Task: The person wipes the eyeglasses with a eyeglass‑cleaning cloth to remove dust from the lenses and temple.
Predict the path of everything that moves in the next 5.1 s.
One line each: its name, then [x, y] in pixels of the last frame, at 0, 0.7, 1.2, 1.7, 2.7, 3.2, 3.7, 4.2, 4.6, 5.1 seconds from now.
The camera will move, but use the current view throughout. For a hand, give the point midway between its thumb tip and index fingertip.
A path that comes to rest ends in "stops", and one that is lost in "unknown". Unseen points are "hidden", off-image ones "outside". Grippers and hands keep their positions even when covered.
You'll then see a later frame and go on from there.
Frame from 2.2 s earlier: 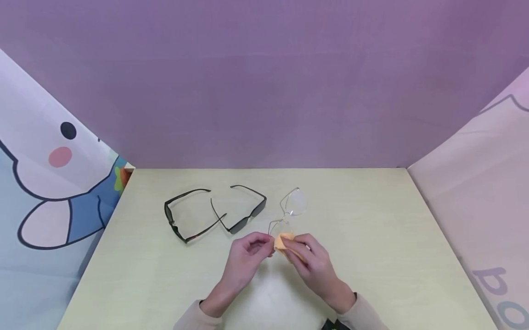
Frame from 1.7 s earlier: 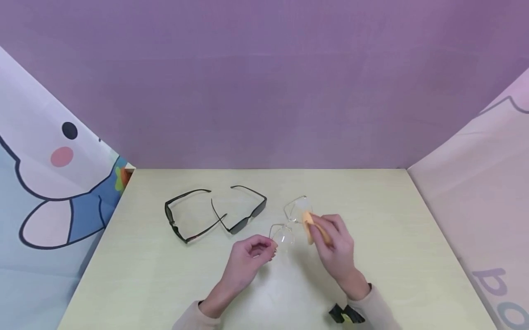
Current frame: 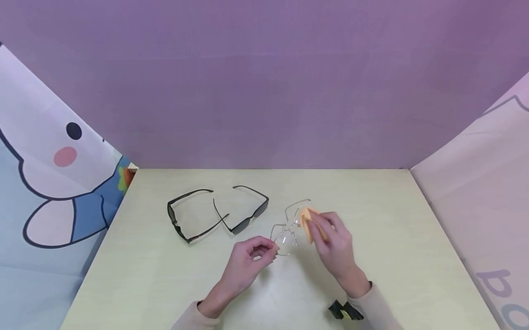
thin wire-framed clear eyeglasses: [293, 228] [293, 228] [292, 228] [293, 228] [292, 229] [293, 229] [289, 227] [287, 213] [298, 216] [298, 212]
orange cleaning cloth: [308, 223] [316, 219] [315, 221] [314, 220] [310, 218] [304, 222] [298, 229] [302, 229] [279, 233] [282, 232]
left hand: [276, 252] [276, 251] [276, 251] [275, 254] [275, 256] [276, 255] [277, 252] [262, 233] [265, 235] [267, 232]
right hand: [306, 219] [312, 216] [313, 219] [312, 219] [308, 216] [304, 217] [297, 226] [302, 225] [283, 232] [275, 227]

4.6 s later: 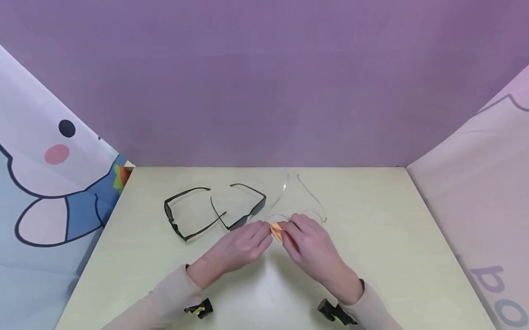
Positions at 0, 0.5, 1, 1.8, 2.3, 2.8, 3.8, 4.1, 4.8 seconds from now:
orange cleaning cloth: [277, 231] [279, 230] [282, 229] [281, 229] [280, 229] [280, 231] [282, 233] [282, 232] [295, 227]

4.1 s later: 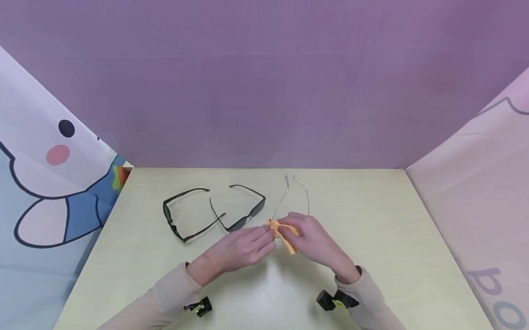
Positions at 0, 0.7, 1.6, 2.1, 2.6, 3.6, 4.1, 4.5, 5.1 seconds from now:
thin wire-framed clear eyeglasses: [291, 212] [287, 221] [289, 224] [289, 224] [290, 227] [290, 228] [289, 227] [287, 225] [277, 205]
orange cleaning cloth: [282, 233] [294, 227] [300, 230] [299, 229] [300, 232] [301, 233] [302, 234] [304, 234] [333, 218]
left hand: [266, 238] [264, 237] [266, 238] [268, 239] [268, 242] [268, 243] [267, 243] [266, 239] [249, 218]
right hand: [274, 229] [285, 223] [296, 225] [295, 226] [295, 229] [297, 230] [297, 230] [297, 227] [336, 212]

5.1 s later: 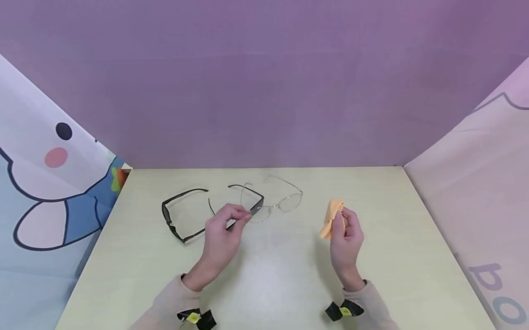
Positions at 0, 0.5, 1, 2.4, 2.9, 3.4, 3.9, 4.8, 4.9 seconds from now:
thin wire-framed clear eyeglasses: [274, 204] [265, 192] [263, 192] [262, 192] [257, 191] [258, 196] [263, 196] [268, 200] [269, 201]
orange cleaning cloth: [331, 217] [293, 229] [285, 218] [285, 212] [290, 207] [287, 211] [272, 226] [281, 218] [275, 224]
left hand: [247, 218] [243, 216] [250, 221] [251, 223] [246, 227] [246, 229] [251, 227] stops
right hand: [334, 211] [293, 223] [283, 211] [284, 213] [290, 204] [286, 208] [273, 218] [279, 216] [273, 221]

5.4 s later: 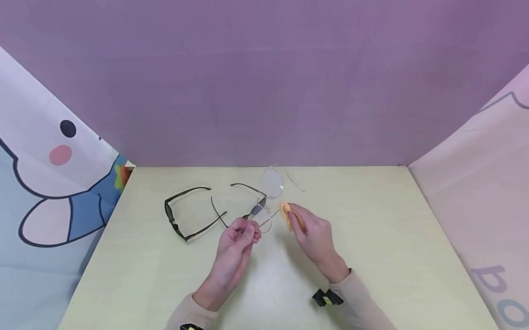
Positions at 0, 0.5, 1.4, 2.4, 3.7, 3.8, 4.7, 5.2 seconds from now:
thin wire-framed clear eyeglasses: [268, 200] [274, 207] [286, 220] [282, 218] [283, 217] [282, 216] [288, 224] [285, 222]
orange cleaning cloth: [287, 214] [314, 204] [308, 205] [294, 217] [300, 216] [302, 215] [299, 202] [297, 207]
left hand: [252, 228] [253, 234] [263, 243] [260, 242] [261, 241] [261, 241] [265, 244] [263, 245]
right hand: [287, 211] [314, 199] [308, 197] [293, 209] [298, 211] stops

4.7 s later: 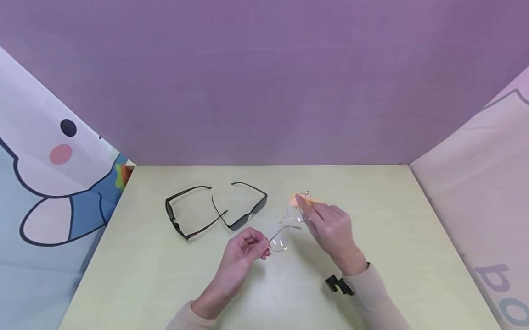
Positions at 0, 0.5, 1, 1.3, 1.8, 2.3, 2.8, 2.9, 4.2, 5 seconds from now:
thin wire-framed clear eyeglasses: [288, 223] [286, 220] [287, 220] [288, 221] [288, 220] [295, 226] [300, 229] [300, 227] [299, 221] [296, 218]
orange cleaning cloth: [300, 201] [298, 206] [300, 205] [304, 198] [301, 204] [307, 209] [312, 228] [315, 233] [320, 216] [316, 215]
left hand: [266, 243] [264, 243] [264, 243] [266, 243] [265, 242] [269, 244] [275, 240] [277, 238] [283, 226] [279, 223]
right hand: [300, 203] [299, 207] [302, 206] [304, 201] [303, 204] [307, 212] [315, 232] [318, 236] [323, 215] [320, 215]

